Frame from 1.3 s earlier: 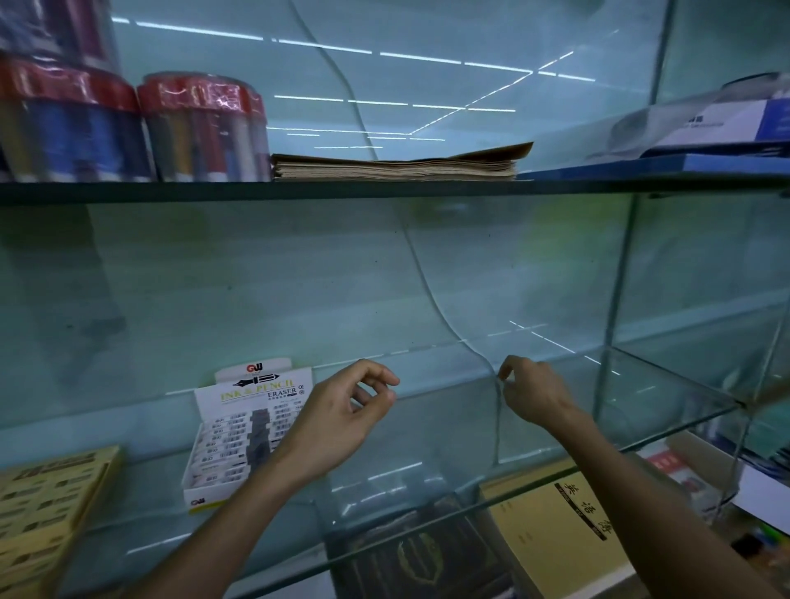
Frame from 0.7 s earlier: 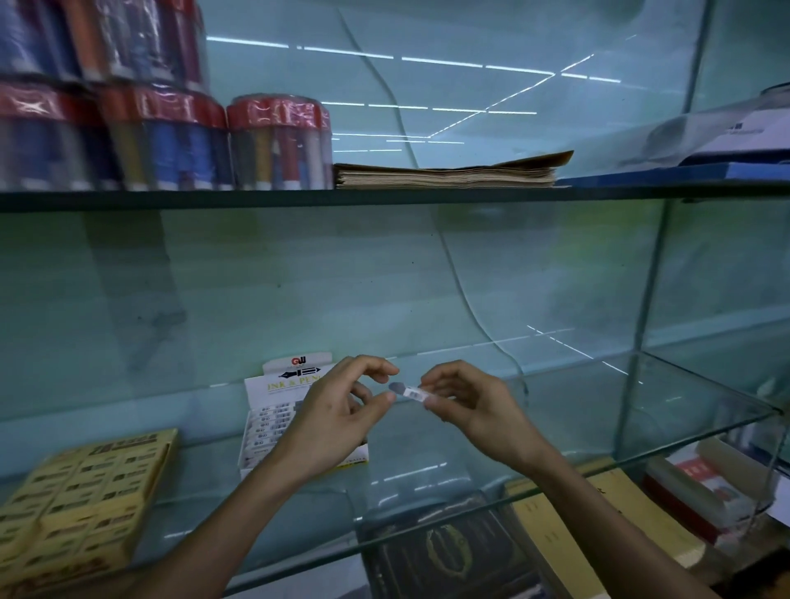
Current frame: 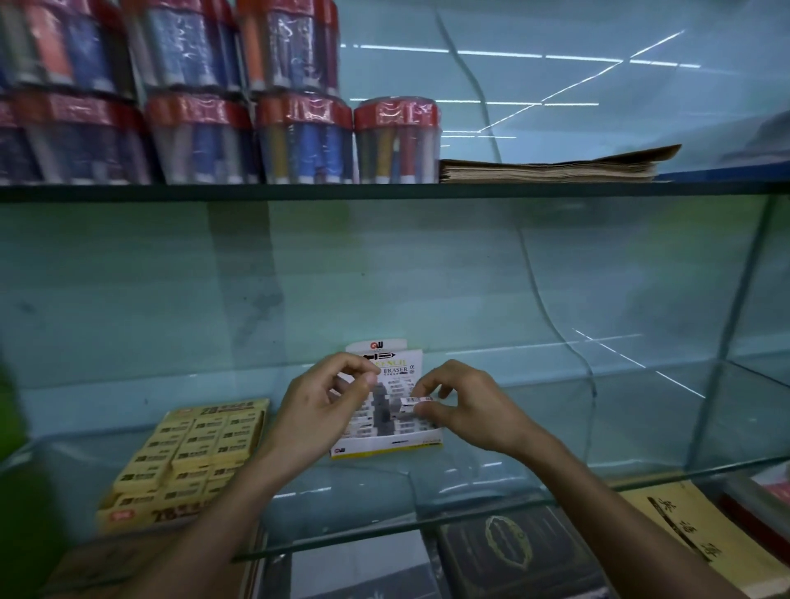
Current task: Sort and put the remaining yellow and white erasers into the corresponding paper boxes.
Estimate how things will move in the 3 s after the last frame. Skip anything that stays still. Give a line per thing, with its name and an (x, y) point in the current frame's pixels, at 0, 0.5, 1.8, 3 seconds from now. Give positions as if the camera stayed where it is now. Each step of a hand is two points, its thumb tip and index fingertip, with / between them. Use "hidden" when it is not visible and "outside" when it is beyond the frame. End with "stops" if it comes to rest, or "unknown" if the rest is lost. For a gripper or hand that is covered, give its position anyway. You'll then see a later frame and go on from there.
white paper box of erasers: (384, 403) (384, 403) (381, 403) (359, 409)
yellow paper box of 2B erasers: (188, 463) (188, 463) (188, 463) (241, 455)
left hand: (370, 373)/(377, 377) (343, 378)/(349, 381) (349, 428)/(338, 377) (129, 439)/(142, 424)
right hand: (416, 404)/(415, 398) (406, 414)/(405, 399) (401, 419)/(409, 374) (223, 423)/(231, 422)

